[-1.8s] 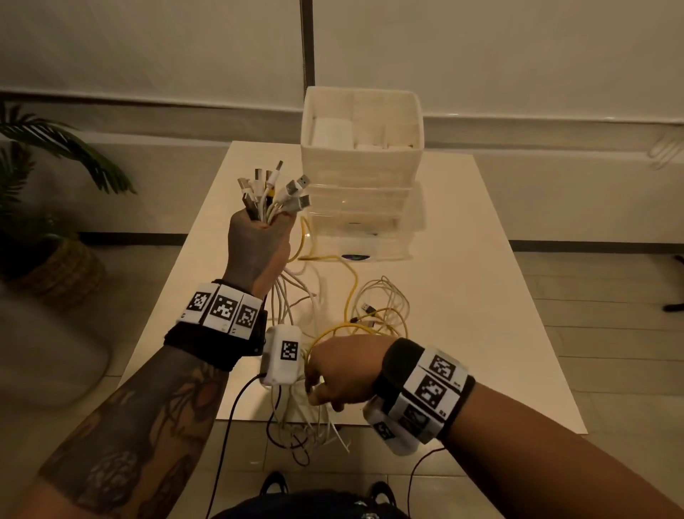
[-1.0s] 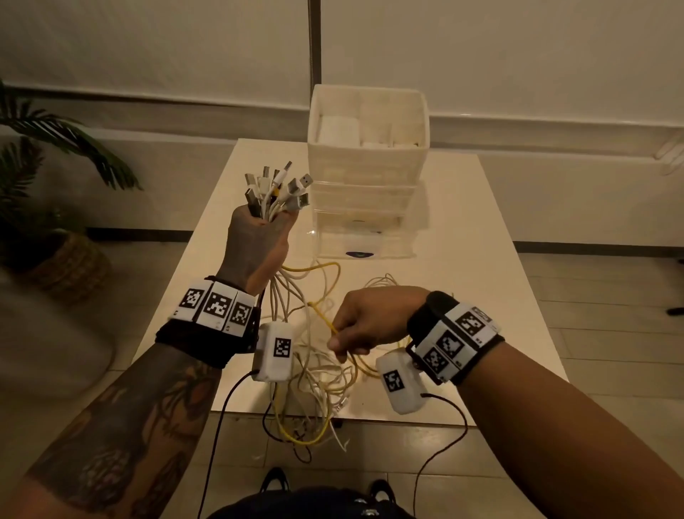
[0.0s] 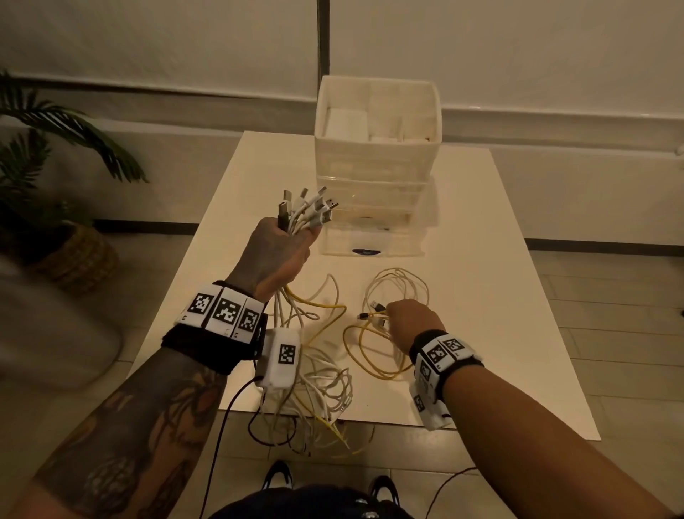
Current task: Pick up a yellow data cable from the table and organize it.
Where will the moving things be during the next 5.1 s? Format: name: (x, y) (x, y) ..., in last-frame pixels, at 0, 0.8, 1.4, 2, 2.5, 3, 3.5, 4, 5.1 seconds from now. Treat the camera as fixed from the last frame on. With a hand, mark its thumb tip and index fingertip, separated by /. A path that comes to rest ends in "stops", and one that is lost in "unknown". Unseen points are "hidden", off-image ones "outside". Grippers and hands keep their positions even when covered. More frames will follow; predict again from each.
bundle of data cables: (281, 285) (285, 292) (289, 291) (303, 289) (305, 292) (303, 284) (308, 297) (300, 293) (296, 292)
yellow data cable: (372, 349) (372, 349) (372, 349) (378, 287) (360, 309) (366, 298) (362, 291) (385, 272) (369, 271)
left hand: (320, 215)/(316, 237) (322, 228)/(316, 248) (320, 218)/(314, 245) (324, 211)/(338, 248) (325, 222)/(335, 234) (298, 184)/(305, 216) (364, 244)/(356, 241) (332, 236)/(336, 241) (340, 239)/(327, 240)
right hand: (387, 317)/(391, 321) (392, 318)/(395, 316) (393, 310)/(399, 304) (385, 212)/(383, 225) (344, 242)/(344, 255) (364, 256)/(377, 276) (353, 237)/(367, 266) (380, 238)/(394, 268) (372, 244)/(393, 269)

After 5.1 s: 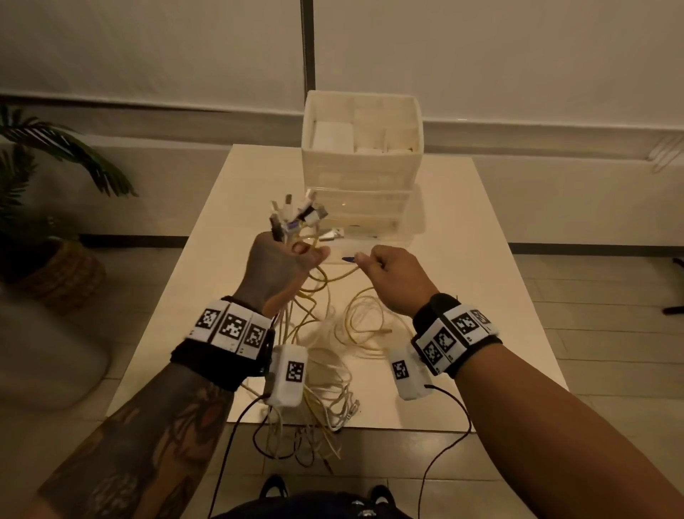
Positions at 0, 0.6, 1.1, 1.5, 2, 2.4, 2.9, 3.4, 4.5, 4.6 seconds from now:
bundle of data cables: (285, 300) (273, 289) (297, 301) (269, 289) (268, 290) (270, 292) (276, 299) (283, 301) (295, 297) (296, 297)
yellow data cable: (353, 276) (371, 255) (340, 283) (361, 253) (354, 266) (312, 334) (336, 304) (340, 300) hidden hidden
pale cream data cable: (367, 327) (367, 327) (367, 327) (367, 327) (367, 327) (367, 327) (367, 327) (384, 325) (350, 328) (353, 340)
left hand: (327, 247)/(314, 248) (312, 229)/(284, 221) (341, 243)/(332, 241) (297, 235)/(289, 224) (293, 221)/(287, 225) (283, 216)/(289, 228) (304, 228)/(305, 245) (296, 223)/(298, 256) (296, 211)/(308, 231) (316, 216)/(313, 229)
right hand: (359, 251)/(380, 275) (385, 258)/(393, 277) (341, 254)/(332, 268) (374, 249)/(377, 256) (355, 275)/(363, 293) (315, 369)/(326, 385) (395, 315)/(404, 333) (417, 279)/(407, 291) (326, 268)/(337, 293) (322, 273)/(337, 293)

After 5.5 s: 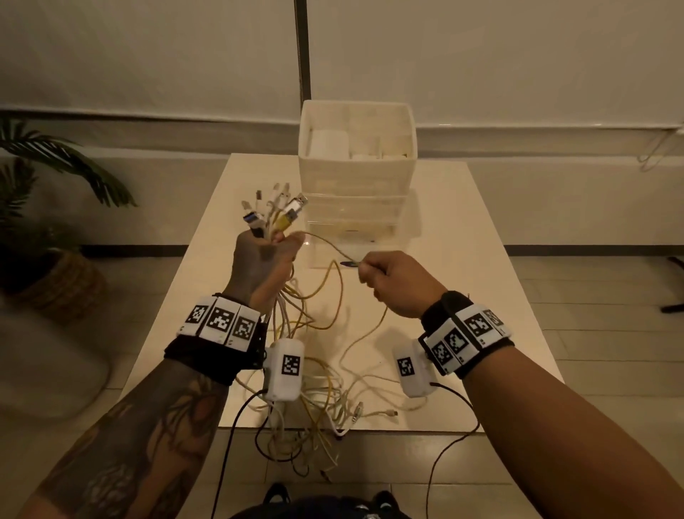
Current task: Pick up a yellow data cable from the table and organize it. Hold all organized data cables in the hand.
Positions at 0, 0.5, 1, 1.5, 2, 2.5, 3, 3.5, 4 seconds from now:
bundle of data cables: (280, 300) (284, 303) (293, 301) (302, 306) (318, 260) (324, 222) (339, 241) (339, 210) (338, 180)
pale cream data cable: (372, 323) (330, 338) hidden hidden hidden hidden hidden hidden hidden
left hand: (300, 232)/(294, 237) (294, 236)/(302, 240) (306, 222)/(294, 247) (328, 232)/(327, 259) (286, 159)/(284, 193) (286, 169)/(299, 214) (342, 266)/(348, 240) (326, 226)/(313, 247) (331, 217)/(313, 236)
right hand: (361, 265)/(363, 285) (328, 350)/(339, 370) (338, 252)/(341, 264) (313, 206)/(332, 230) (311, 280)/(317, 290) (333, 237)/(355, 261) (327, 247)/(334, 266) (355, 208)/(371, 232) (352, 180)/(381, 209)

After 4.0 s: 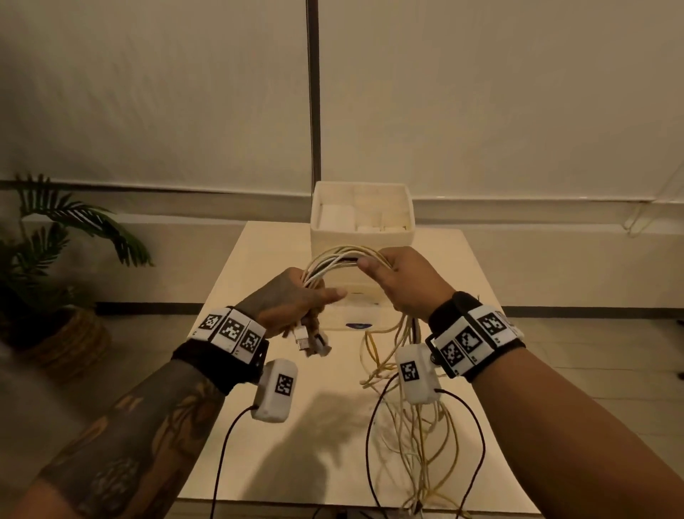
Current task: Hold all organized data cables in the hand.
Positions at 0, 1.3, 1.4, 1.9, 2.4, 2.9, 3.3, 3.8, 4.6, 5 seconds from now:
bundle of data cables: (347, 255) (331, 286) (331, 280) (321, 280) (312, 283) (308, 272) (302, 282) (300, 284) (340, 307) (341, 292)
left hand: (340, 286)/(325, 303) (361, 259)/(355, 279) (347, 257)/(348, 270) (323, 255)/(322, 269) (293, 236)/(298, 253) (262, 208)/(274, 230) (254, 214)/(268, 224) (255, 198)/(261, 210) (353, 273)/(357, 287) (353, 318)/(351, 321)
right hand: (359, 255)/(384, 280) (337, 284)/(323, 280) (331, 280)/(319, 275) (351, 307)/(351, 319) (348, 329)/(352, 332) (355, 344)/(349, 343) (368, 372)/(364, 368) (356, 384)/(367, 372) (344, 308)/(343, 311) (338, 295)/(348, 284)

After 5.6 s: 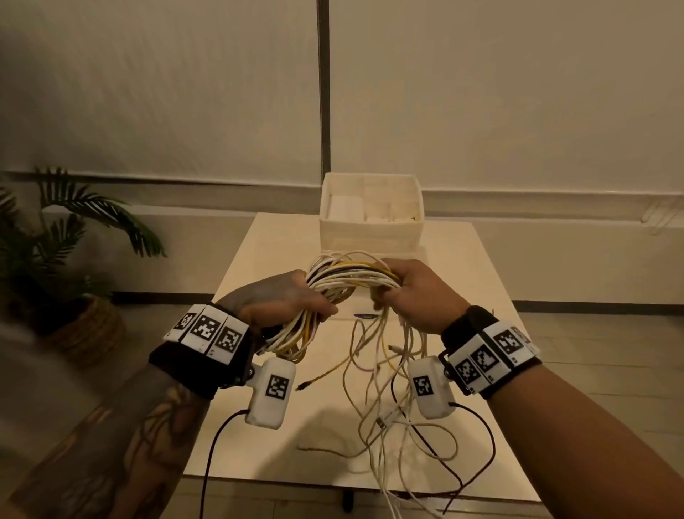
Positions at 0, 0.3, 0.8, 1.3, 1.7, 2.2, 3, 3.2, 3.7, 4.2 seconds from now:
bundle of data cables: (337, 276) (336, 276) (339, 290) (323, 277) (316, 272) (335, 289) (295, 272) (295, 272) (296, 263) (297, 265)
left hand: (336, 306)/(325, 312) (348, 297)/(345, 314) (358, 292)/(365, 311) (333, 279)/(333, 301) (337, 272)/(336, 288) (365, 292)/(365, 294) (307, 252)/(329, 249) (317, 252)/(309, 253) (315, 251)/(321, 252) (312, 242)/(306, 253)
right hand: (380, 290)/(367, 293) (374, 272)/(370, 286) (355, 285)/(348, 279) (368, 287)/(371, 297) (354, 286)/(364, 302) (341, 319)/(330, 316) (341, 331)/(356, 340) (347, 338)/(362, 340) (333, 338)/(352, 346) (352, 354)/(369, 351)

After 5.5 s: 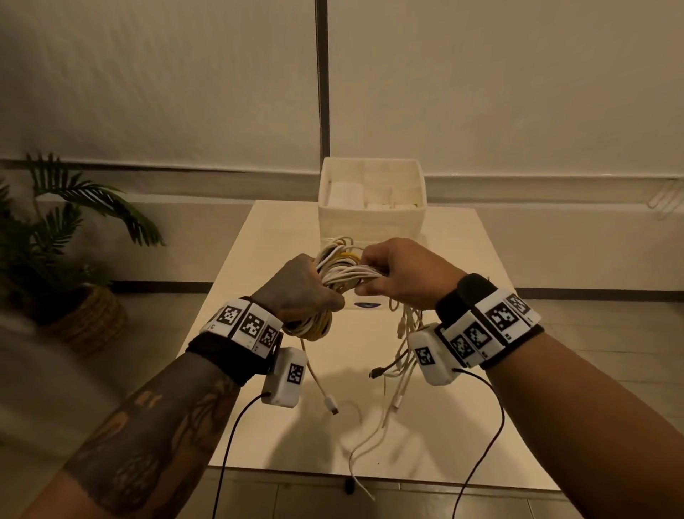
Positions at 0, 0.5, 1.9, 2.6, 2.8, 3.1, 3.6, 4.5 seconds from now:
bundle of data cables: (329, 280) (320, 285) (327, 289) (307, 279) (301, 275) (301, 269) (284, 265) (308, 306)
left hand: (346, 303)/(334, 293) (334, 309)/(331, 301) (345, 287)/(356, 271) (324, 266)/(334, 265) (320, 262)/(318, 263) (320, 256)/(315, 256) (299, 248)/(294, 247) (330, 309)/(333, 305)
right hand: (351, 290)/(357, 283) (349, 263)/(357, 270) (341, 248)/(325, 263) (321, 285)/(315, 306) (316, 290)/(319, 298) (315, 352)/(313, 321) (328, 337)/(339, 342) (321, 281)/(323, 238)

